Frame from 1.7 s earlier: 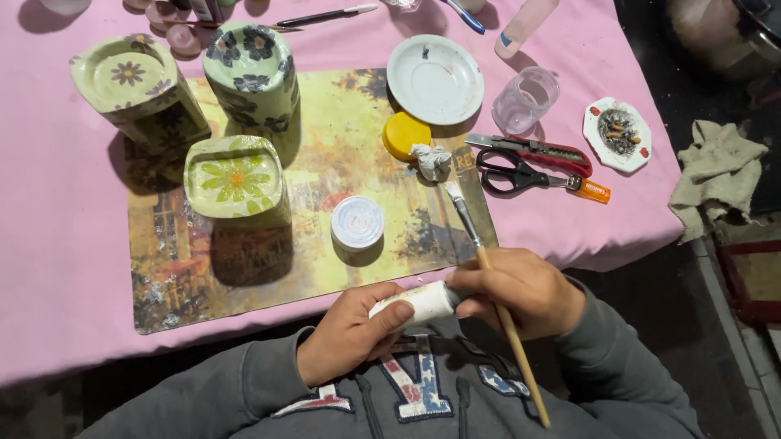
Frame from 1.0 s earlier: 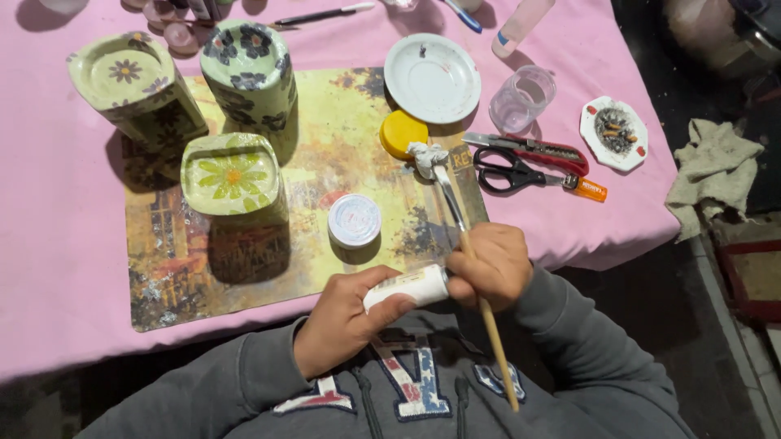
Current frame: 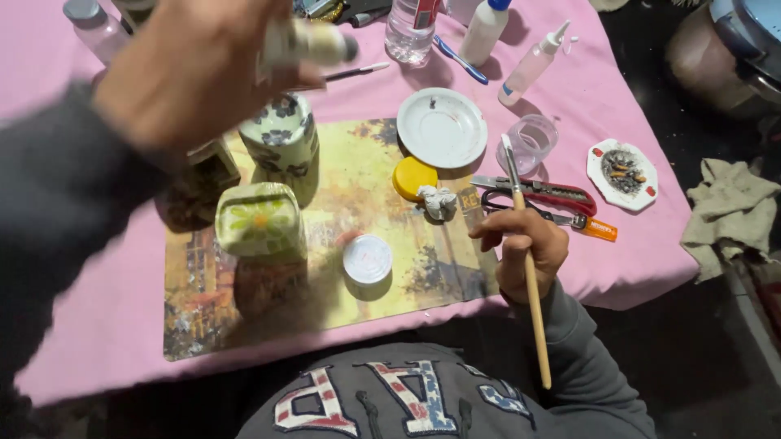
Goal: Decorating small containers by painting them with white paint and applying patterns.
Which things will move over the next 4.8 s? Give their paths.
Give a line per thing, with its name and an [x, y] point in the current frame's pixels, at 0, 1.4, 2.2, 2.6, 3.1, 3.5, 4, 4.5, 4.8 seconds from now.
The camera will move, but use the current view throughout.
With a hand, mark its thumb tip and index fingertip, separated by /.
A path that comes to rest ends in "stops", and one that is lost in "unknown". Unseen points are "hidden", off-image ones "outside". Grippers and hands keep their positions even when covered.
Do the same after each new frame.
wooden-handled flat paintbrush: [528, 262] [526, 231] [465, 226] [469, 221] [490, 294] [508, 282] [517, 255] [559, 238] [547, 245]
small white paint bottle: [305, 45] [271, 39] [268, 42] [268, 42] [268, 42] hidden hidden hidden hidden
crumpled white tissue: [437, 201] [437, 201] [437, 201] [435, 206] [390, 283] [337, 391] [336, 373] [343, 359] [346, 362]
left hand: [311, 76]/[302, 35] [283, 19]/[279, 6] [325, 319]/[332, 284] [352, 357]/[354, 348] [401, 301]/[402, 269] [339, 348]/[338, 374] [335, 347]/[340, 362] [332, 333]/[351, 349] [348, 336]/[353, 345]
right hand: [516, 243]/[489, 224] [529, 215]/[486, 206] [439, 231]/[462, 212] [444, 211]/[453, 198] [446, 295]/[474, 279] [464, 257]/[458, 246] [431, 255]/[438, 264] [469, 239]/[469, 254] [465, 241]/[469, 255]

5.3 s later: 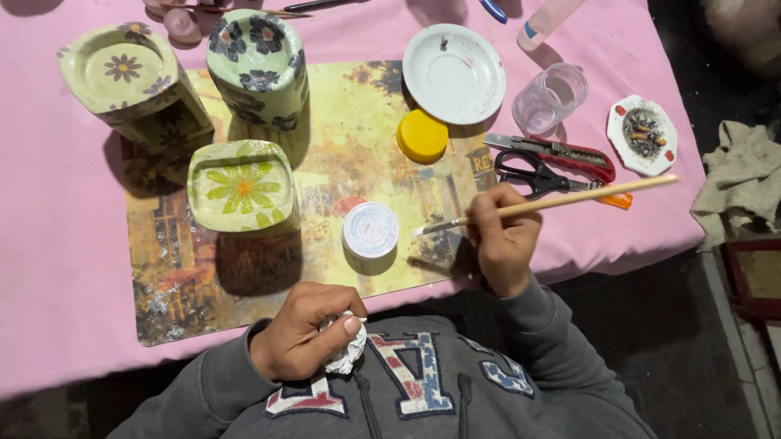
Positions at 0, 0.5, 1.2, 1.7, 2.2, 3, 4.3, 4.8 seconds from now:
wooden-handled flat paintbrush: [544, 205] [503, 205] [523, 192] [523, 194] [517, 191] [503, 253] [491, 208] [496, 219]
right hand: [481, 197]/[476, 217] [456, 203]/[451, 219] [468, 191]/[460, 208] [468, 193]/[462, 210] [461, 193]/[459, 207] [455, 248]/[450, 241] [458, 203]/[452, 211] [460, 216]/[454, 214]

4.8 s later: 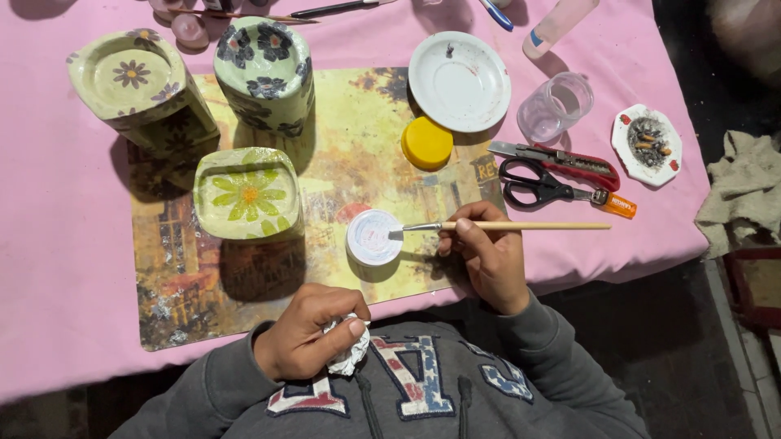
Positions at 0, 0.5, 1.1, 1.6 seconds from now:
wooden-handled flat paintbrush: [500, 226] [535, 230] [526, 162] [511, 160]
right hand: [464, 222]/[458, 219] [477, 220]/[478, 211] [457, 186]/[455, 198] [455, 174]/[452, 187]

